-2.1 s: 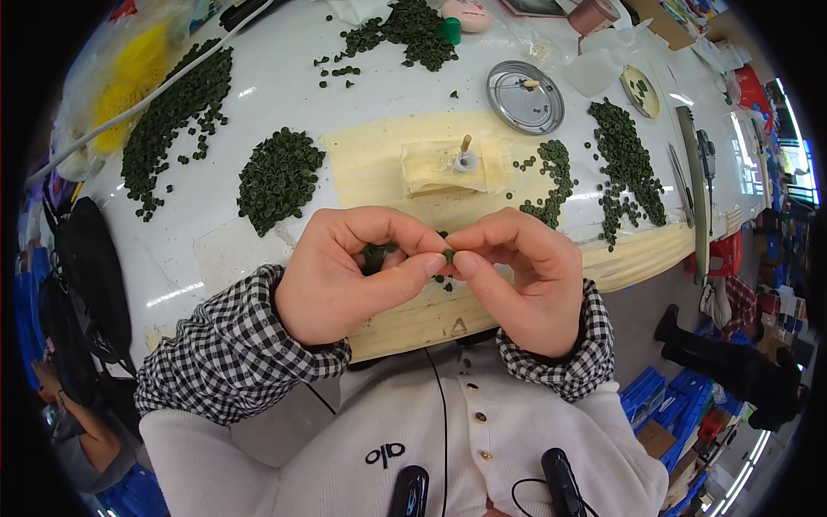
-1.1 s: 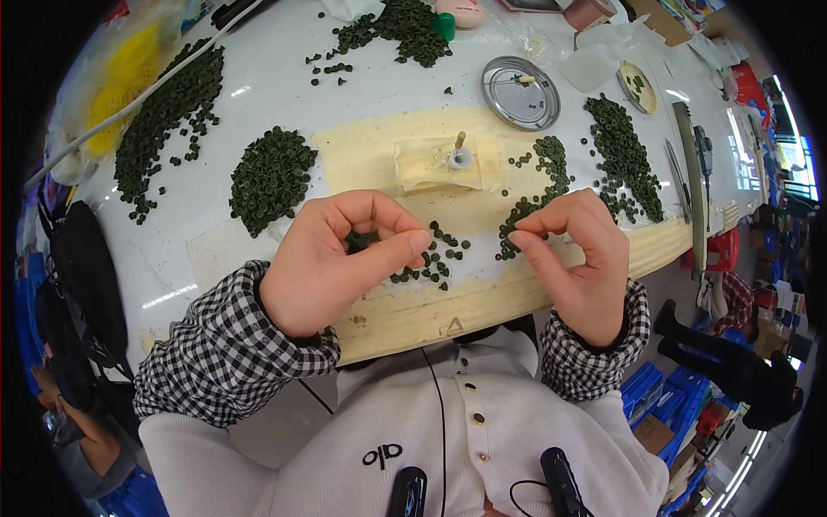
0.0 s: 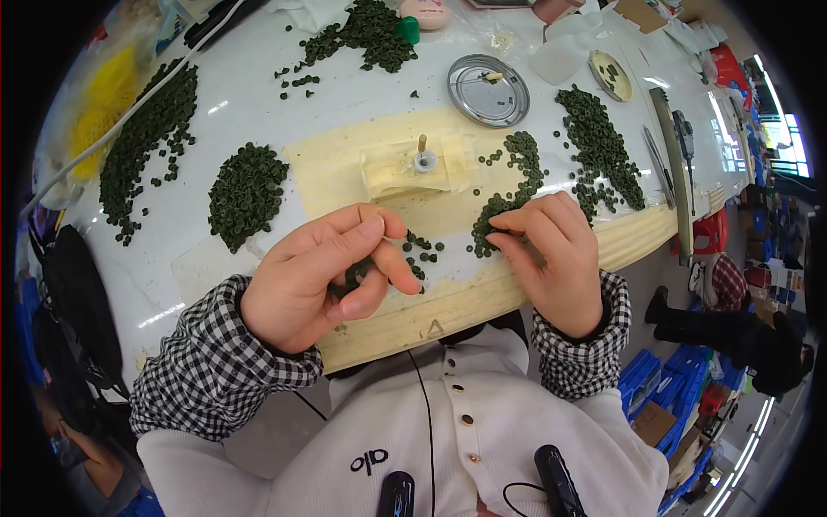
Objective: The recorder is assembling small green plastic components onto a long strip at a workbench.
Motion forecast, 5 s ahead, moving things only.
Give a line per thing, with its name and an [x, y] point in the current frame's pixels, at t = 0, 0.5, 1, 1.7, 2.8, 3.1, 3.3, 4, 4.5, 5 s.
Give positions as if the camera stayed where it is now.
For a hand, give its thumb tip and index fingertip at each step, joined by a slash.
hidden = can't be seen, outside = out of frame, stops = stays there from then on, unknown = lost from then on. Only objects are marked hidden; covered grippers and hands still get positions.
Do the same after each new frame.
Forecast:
small green plastic piece: hidden hidden hidden hidden hidden [466, 242] [464, 244] [457, 252] [452, 259] [417, 262]
left hand: [364, 219]/[403, 242] [383, 247]/[419, 249] [386, 260]/[405, 262] [387, 255]/[406, 259] [382, 251]/[403, 256] [383, 252]/[404, 257] [384, 254]/[406, 259] [385, 251]/[399, 259] [407, 272]/[414, 273] [404, 273]/[407, 275]
right hand: [502, 239]/[511, 227] [527, 224]/[535, 214] [538, 222]/[543, 208] [510, 239]/[514, 225] [499, 237]/[499, 224] [486, 246]/[490, 236] [486, 250]/[488, 237] [485, 241]/[485, 226] [471, 254]/[473, 242] [441, 268]/[443, 247]

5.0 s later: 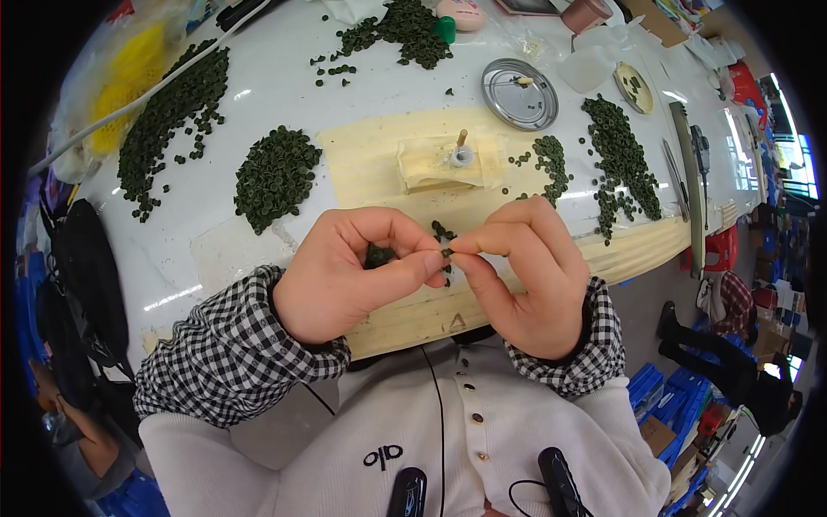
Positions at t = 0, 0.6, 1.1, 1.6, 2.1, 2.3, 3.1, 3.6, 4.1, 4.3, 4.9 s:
small green plastic piece: [447, 253] [449, 257] [456, 243] [447, 240] [443, 247] [442, 245] [452, 281] [453, 269] [449, 260] stops
left hand: [434, 264]/[436, 266] [434, 266]/[442, 259] [420, 244]/[448, 233] [423, 251]/[442, 231] [427, 257]/[431, 242] [426, 255]/[432, 242] [440, 280]/[447, 277] [435, 266]/[441, 269] [436, 263]/[444, 263] [433, 262]/[441, 262] [429, 271]/[435, 263]
right hand: [470, 261]/[475, 240] [469, 258]/[473, 246] [474, 248]/[480, 238] [467, 250]/[475, 237] [463, 256]/[470, 242] [461, 256]/[468, 242] [461, 289]/[468, 269] [463, 273]/[466, 256] [458, 268]/[468, 254] [457, 273]/[469, 256] [467, 263]/[461, 245]

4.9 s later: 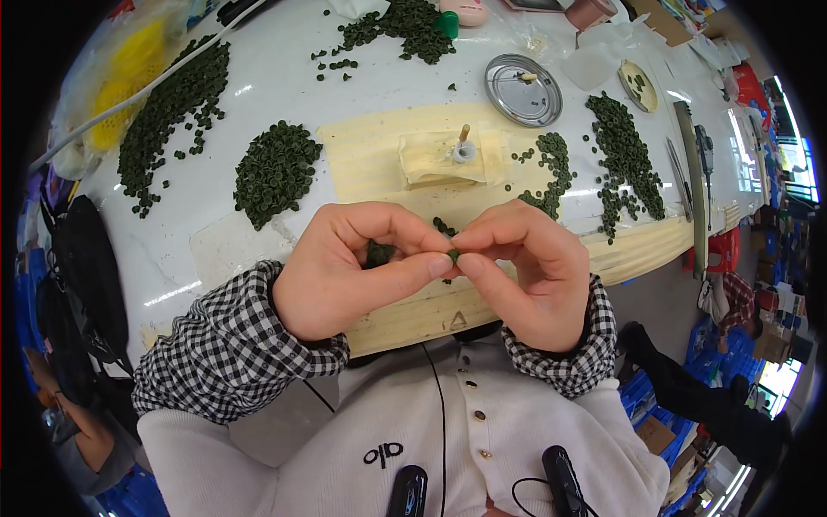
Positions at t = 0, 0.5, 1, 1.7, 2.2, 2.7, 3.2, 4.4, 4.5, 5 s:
handful of green plastic pieces: [379, 253] [375, 253] [376, 254] [367, 241] [373, 263] [378, 251] hidden hidden hidden hidden
left hand: [432, 268]/[437, 260] [431, 264]/[440, 256] [430, 264]/[440, 256] [422, 243]/[422, 245] [403, 197]/[438, 218] [396, 195]/[433, 217] [417, 227]/[435, 232] [415, 226]/[439, 225] stops
right hand: [470, 261]/[464, 242] [468, 259]/[458, 242] [468, 264]/[459, 247] [527, 220]/[532, 208] [503, 231]/[513, 224] [503, 231]/[512, 222] [513, 247]/[509, 229] [535, 253]/[533, 239] [534, 246]/[537, 237] [529, 229]/[534, 221]

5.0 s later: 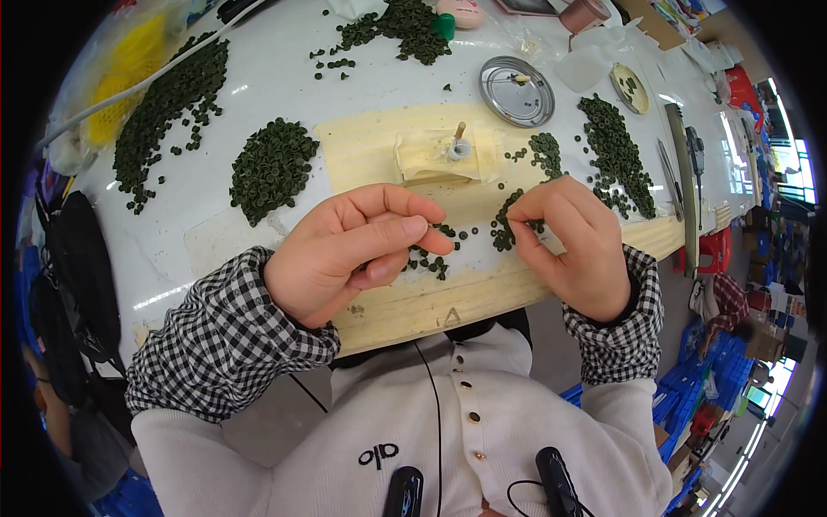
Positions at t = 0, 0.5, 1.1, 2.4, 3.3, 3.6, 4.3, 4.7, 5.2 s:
small green plastic piece: hidden hidden hidden [464, 243] [440, 239] [432, 225] [443, 256] [447, 247] [447, 244]
right hand: [523, 227]/[527, 218] [519, 231]/[524, 223] [522, 232]/[510, 216] [478, 252]/[469, 233] [459, 248]/[456, 227] [453, 257]/[445, 226] [450, 277]/[454, 257] [458, 267]/[458, 246] [461, 256]/[453, 234]

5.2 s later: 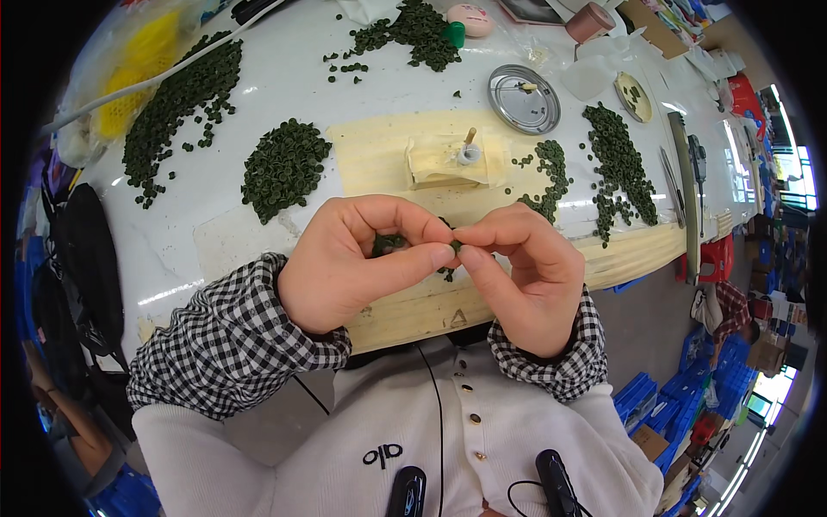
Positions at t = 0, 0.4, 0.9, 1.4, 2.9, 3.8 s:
handful of green plastic pieces: [386, 244] [384, 246] [375, 236] [369, 250] [380, 258] hidden
left hand: [440, 256]/[446, 246] [435, 264]/[438, 254] [430, 249]/[426, 246] [403, 212]/[422, 208] [413, 201]/[419, 251] [424, 234]/[444, 247]
right hand: [470, 258]/[463, 236] [469, 261]/[462, 242] [497, 241]/[493, 223] [517, 276]/[514, 257] [744, 487]/[690, 480] [583, 342]/[591, 333]

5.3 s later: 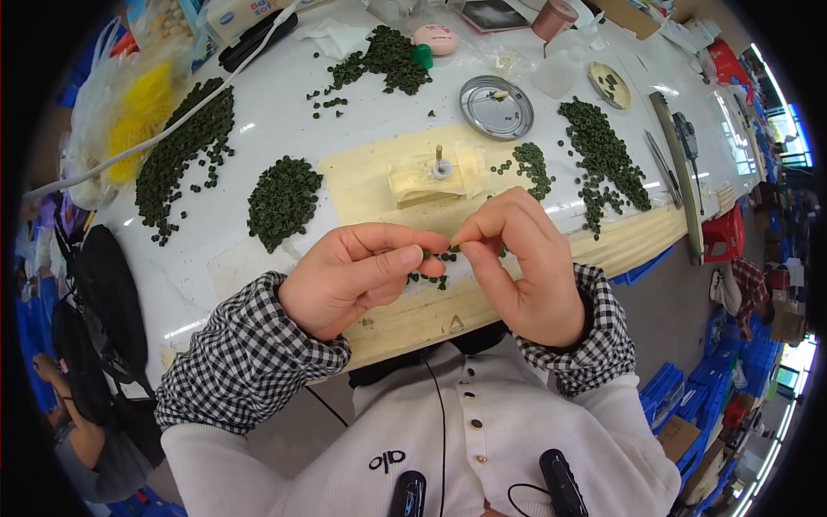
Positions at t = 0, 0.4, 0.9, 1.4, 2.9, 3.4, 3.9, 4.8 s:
left hand: [408, 251]/[438, 243] [410, 253]/[435, 245] [409, 252]/[435, 244] [407, 251]/[431, 241] [410, 267]/[417, 252] [419, 275]/[429, 269] [422, 267]/[431, 268] [418, 277]/[427, 270]
right hand: [476, 247]/[476, 236] [503, 239]/[506, 230] [511, 247]/[514, 237] [520, 235]/[519, 223] [454, 270]/[448, 255] [456, 278]/[454, 261] [450, 268]/[447, 254] [450, 274]/[446, 260]

